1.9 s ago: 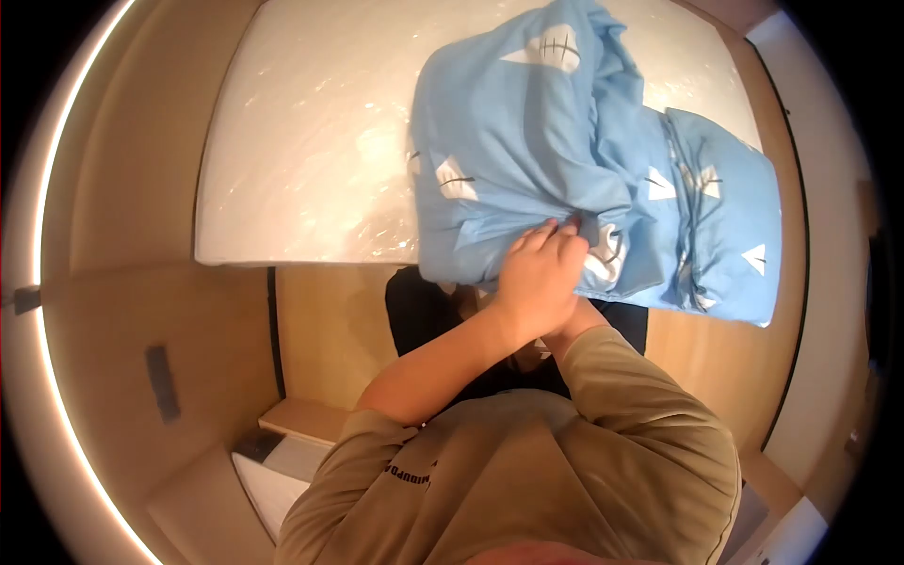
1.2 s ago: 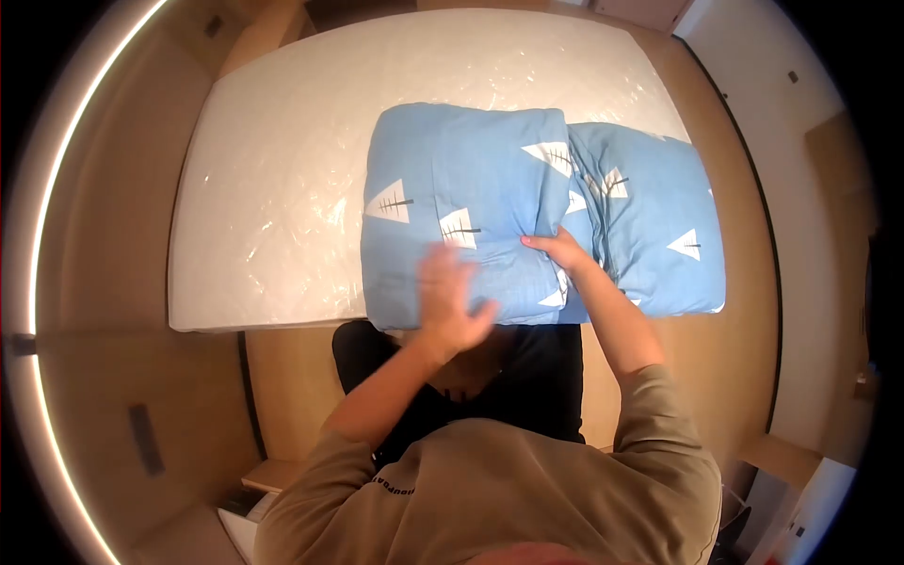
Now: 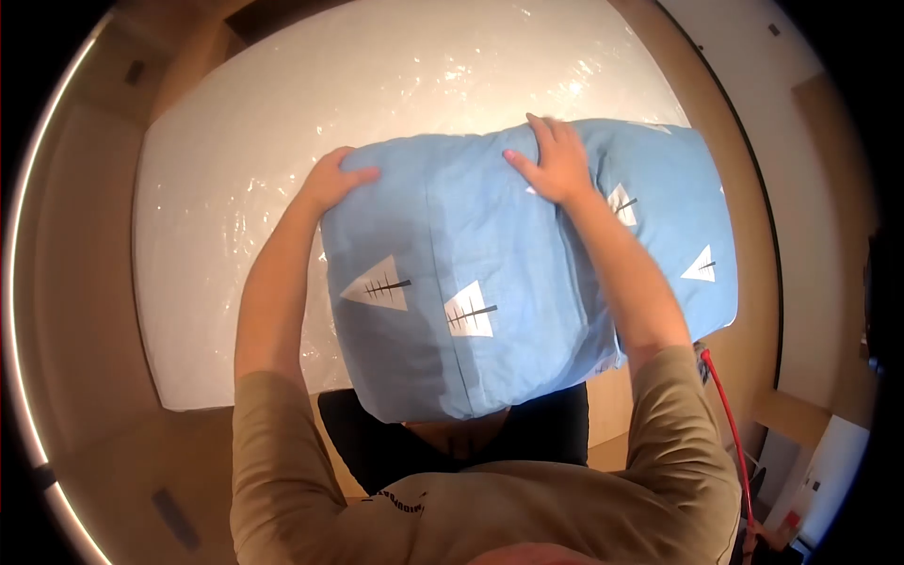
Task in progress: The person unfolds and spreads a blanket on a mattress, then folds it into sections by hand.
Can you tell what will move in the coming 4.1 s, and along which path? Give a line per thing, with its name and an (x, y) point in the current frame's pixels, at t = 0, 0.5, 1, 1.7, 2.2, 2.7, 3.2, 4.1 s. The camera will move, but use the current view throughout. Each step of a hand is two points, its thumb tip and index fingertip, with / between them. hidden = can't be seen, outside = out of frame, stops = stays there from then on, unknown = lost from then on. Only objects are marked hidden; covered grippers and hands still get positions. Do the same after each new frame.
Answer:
blue blanket with white tree print: (520, 254) (511, 261) (572, 341) (609, 409) (848, 385) (793, 308) (734, 261) (771, 317)
left hand: (373, 170)/(361, 158) (328, 217)/(318, 197) (356, 395)/(385, 381) (399, 473)/(405, 446) unknown
right hand: (512, 153)/(537, 128) (519, 130)/(533, 136) (568, 415)/(595, 377) (508, 476)/(510, 466) (773, 440)/(773, 405) (780, 367)/(782, 360) (779, 292)/(760, 287) (761, 364)/(742, 342)

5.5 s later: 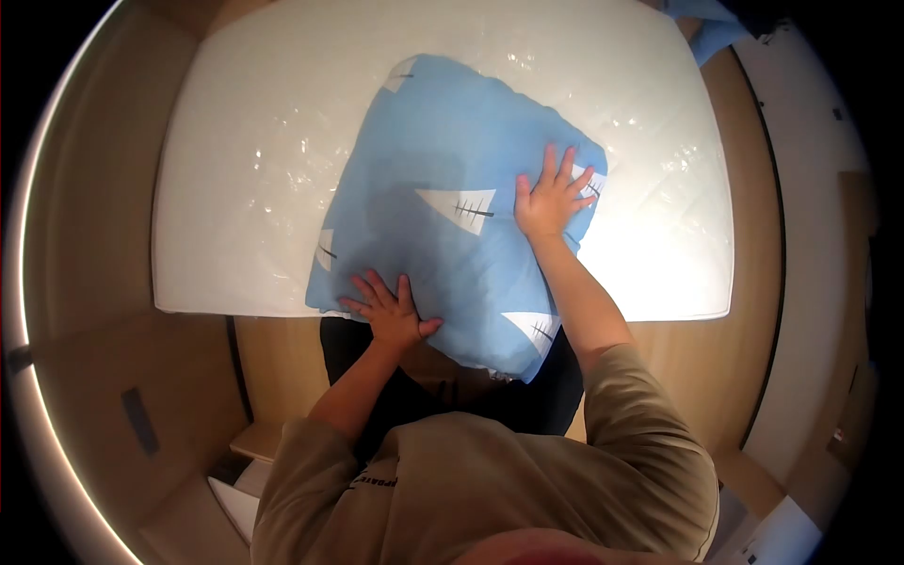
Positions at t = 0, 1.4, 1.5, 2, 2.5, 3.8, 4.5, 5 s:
blue blanket with white tree print: (455, 219) (484, 298) (486, 311) (487, 274) (446, 324) (422, 259) (426, 280) (420, 223)
left hand: (443, 317)/(403, 271) (533, 393)/(543, 348) (531, 410)/(544, 364) (503, 396)/(545, 390) (257, 364)/(240, 344) (186, 356)/(188, 348) (268, 339)/(278, 340) (219, 309)/(221, 306)
right hand: (518, 176)/(549, 147) (540, 269)/(575, 229) (562, 287)/(591, 252) (532, 326)/(512, 327) (613, 314)/(615, 295) (659, 339)/(643, 340) (607, 336)/(600, 323) (632, 282)/(623, 276)

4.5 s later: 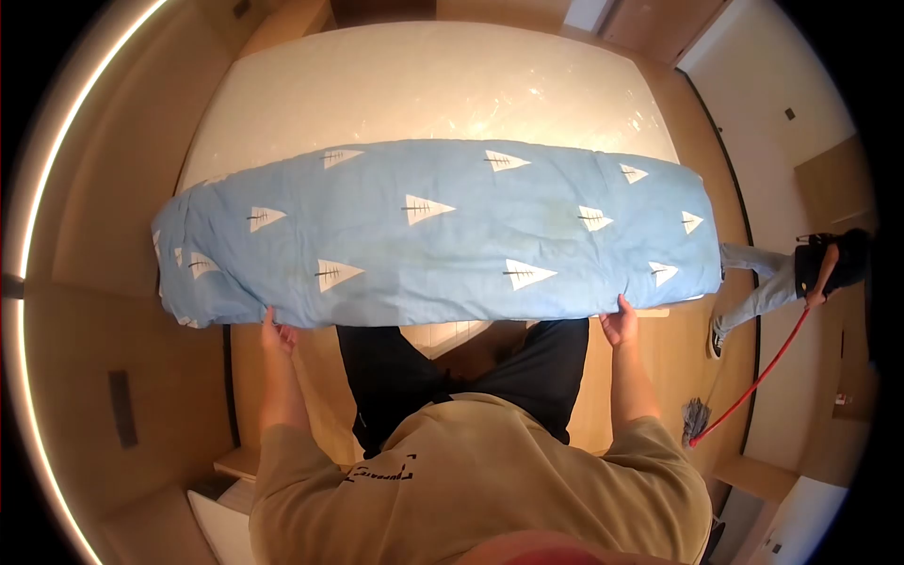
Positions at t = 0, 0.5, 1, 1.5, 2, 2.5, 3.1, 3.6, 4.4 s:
blue blanket with white tree print: (438, 233) (432, 202) (411, 51) (422, 126) (438, 150) (472, 220) (411, 234) (403, 207) (618, 383)
left hand: (270, 305)/(279, 314) (227, 270)/(229, 276) (190, 27)/(190, 18) (300, 182)/(303, 165) (263, 305)/(260, 292) (341, 418)/(332, 414) (240, 420)/(240, 406) (76, 287)/(92, 288) (34, 418)/(43, 409)
right hand: (624, 291)/(614, 286) (637, 257)/(627, 258) outside (560, 169)/(553, 149) (651, 305)/(651, 283) (611, 415)/(596, 408) (654, 396)/(639, 387) (791, 231)/(787, 230) (842, 361)/(838, 355)

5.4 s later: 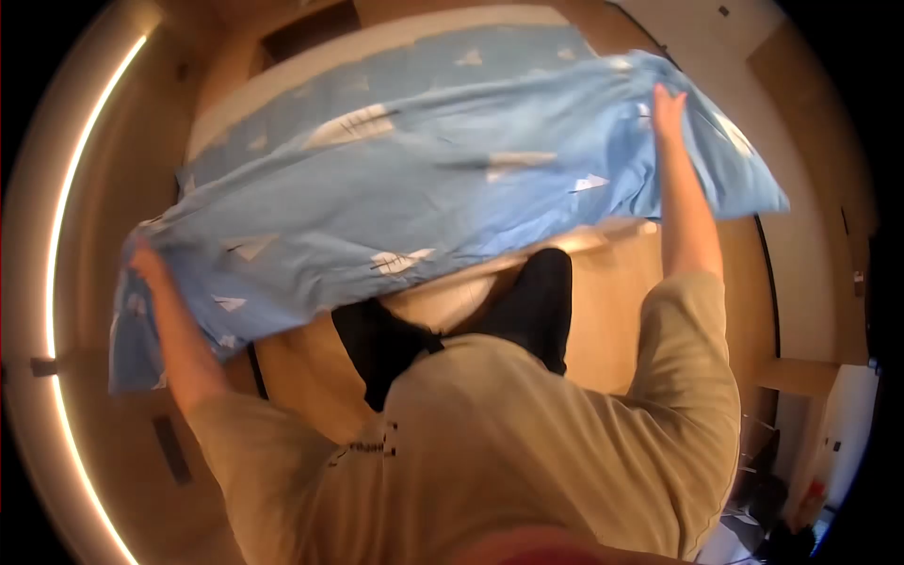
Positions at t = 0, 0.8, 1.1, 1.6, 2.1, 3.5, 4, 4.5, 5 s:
blue blanket with white tree print: (431, 177) (471, 143) (526, 121) (551, 105) (608, 125) (302, 243) (268, 249) (236, 271) (280, 222)
left hand: (151, 240)/(149, 244) (391, 243)/(388, 229) (467, 138)/(460, 122) (472, 144)/(459, 130) (623, 117)/(616, 117) (239, 341)/(256, 344) (223, 349)/(227, 342) (195, 351)/(192, 353) (235, 331)/(244, 320)
right hand: (648, 94)/(654, 86) (652, 241)/(652, 245) (662, 159)/(667, 170) (662, 138)/(669, 139) (677, 175)/(676, 178) (471, 238)/(474, 242) (498, 251)/(500, 258) (509, 248)/(508, 258) (494, 281)/(496, 286)

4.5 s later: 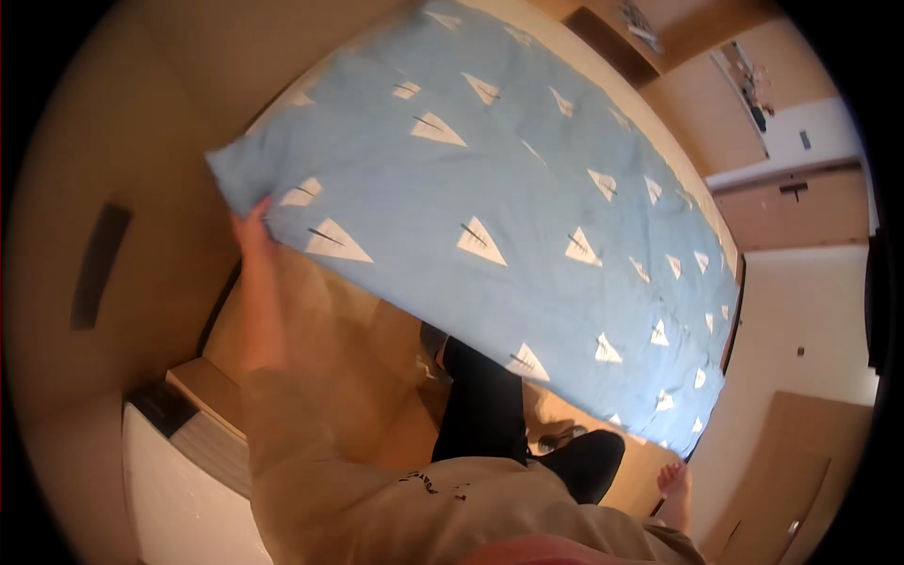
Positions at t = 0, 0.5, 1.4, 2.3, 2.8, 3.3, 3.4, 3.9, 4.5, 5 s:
blue blanket with white tree print: (516, 226) (576, 241) (647, 291) (607, 266) (592, 235) (571, 249) (589, 238) (607, 314) (640, 350) (639, 341)
left hand: (267, 196)/(247, 187) (376, 259)/(391, 254) (549, 204)/(566, 195) (594, 266)/(581, 234) (575, 274)/(558, 246) (578, 278)/(557, 252) (579, 273)/(559, 246) (551, 324)/(543, 296) (569, 279)/(554, 278) (552, 264)/(541, 263)
right hand: (680, 460)/(675, 466) (646, 466)/(640, 467) (692, 339)/(696, 335) (681, 309)/(683, 307) (665, 185)/(667, 176) (673, 187)/(674, 175) (695, 197)/(697, 184) (621, 414)/(625, 388) (649, 391)/(652, 391) (680, 357)/(682, 357)

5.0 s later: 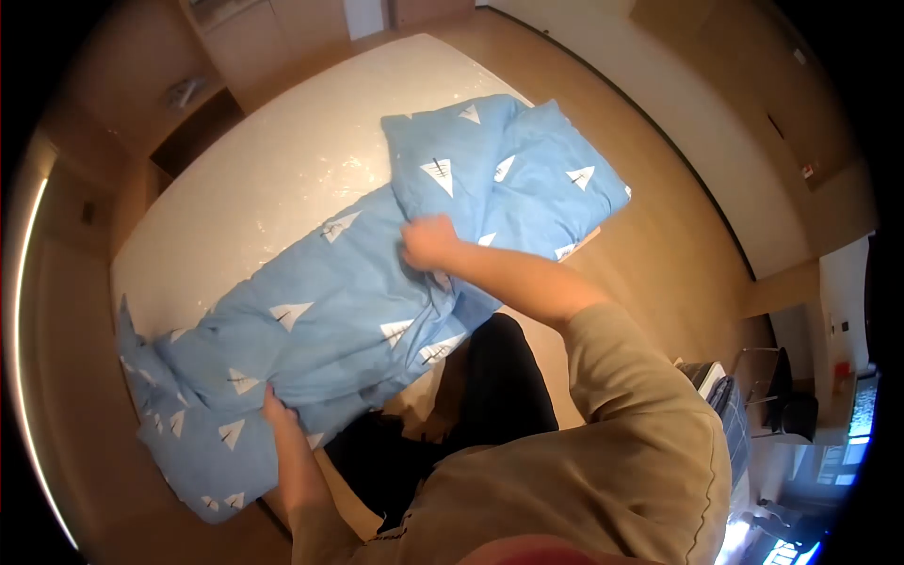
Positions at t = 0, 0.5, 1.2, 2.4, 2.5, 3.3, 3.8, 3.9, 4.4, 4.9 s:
blue blanket with white tree print: (374, 297) (402, 282) (440, 258) (315, 355) (302, 359) (273, 428) (298, 413) (293, 403) (294, 396) (268, 415)
left hand: (268, 381)/(274, 378) (276, 414)/(283, 414) (258, 415)/(268, 415) (187, 369)/(171, 382) (172, 355)/(153, 360) (215, 534)/(228, 532) (255, 518)/(266, 504) (251, 514)/(260, 501) (241, 516)/(246, 505) (211, 524)/(229, 520)
right hand: (404, 253)/(413, 239) (388, 150)/(403, 135) (642, 204)/(636, 206) (540, 338)/(541, 327) (541, 342)/(541, 331) (458, 306)/(451, 314) (482, 300)/(484, 323) (487, 287)/(484, 305) (525, 272)/(530, 284) (520, 274)/(542, 249)

